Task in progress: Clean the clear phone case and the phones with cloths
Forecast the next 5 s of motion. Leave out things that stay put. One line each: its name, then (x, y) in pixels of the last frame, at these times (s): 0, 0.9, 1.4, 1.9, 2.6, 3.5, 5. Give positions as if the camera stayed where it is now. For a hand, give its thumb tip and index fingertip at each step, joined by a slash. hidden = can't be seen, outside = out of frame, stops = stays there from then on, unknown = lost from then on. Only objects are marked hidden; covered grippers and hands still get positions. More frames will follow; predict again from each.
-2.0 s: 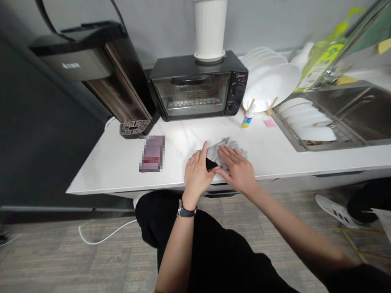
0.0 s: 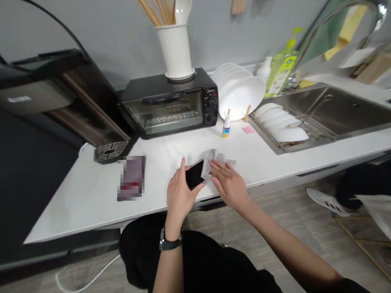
grey cleaning cloth: (217, 164) (211, 163) (200, 172) (200, 172) (201, 166) (238, 157) (240, 156)
lilac phone with black screen: (199, 173) (197, 175) (207, 163) (207, 162) (209, 158) (203, 170) (204, 153)
left hand: (200, 181)/(184, 157) (198, 182)/(185, 159) (191, 183)/(185, 159) (192, 184)/(186, 160) (194, 184)/(184, 159) (200, 185)/(183, 159) (187, 189)/(167, 166)
right hand: (206, 180)/(203, 171) (199, 184)/(200, 167) (188, 197)/(189, 178) (189, 201)/(186, 182) (190, 195)/(189, 173) (229, 174)/(231, 153) (217, 152)/(207, 165)

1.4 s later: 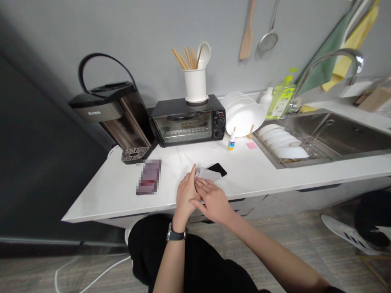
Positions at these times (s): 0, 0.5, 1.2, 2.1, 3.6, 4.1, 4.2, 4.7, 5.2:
grey cleaning cloth: (208, 177) (208, 177) (208, 172) (241, 168) stops
lilac phone with black screen: (214, 171) (214, 169) (216, 166) (210, 176) (211, 161) (204, 180) stops
left hand: (199, 187)/(196, 165) (200, 188)/(196, 166) (201, 188)/(195, 166) (207, 190)/(194, 165) (195, 192)/(180, 170) (196, 193)/(181, 169) (196, 192)/(183, 170) (195, 190)/(191, 178) (195, 190)/(190, 177)
right hand: (196, 197)/(197, 182) (197, 201)/(195, 185) (197, 197)/(198, 178) (233, 182)/(235, 164) (223, 161)/(214, 172) (210, 187)/(202, 174) (208, 188)/(201, 174) (208, 191)/(200, 176) (216, 186)/(209, 173)

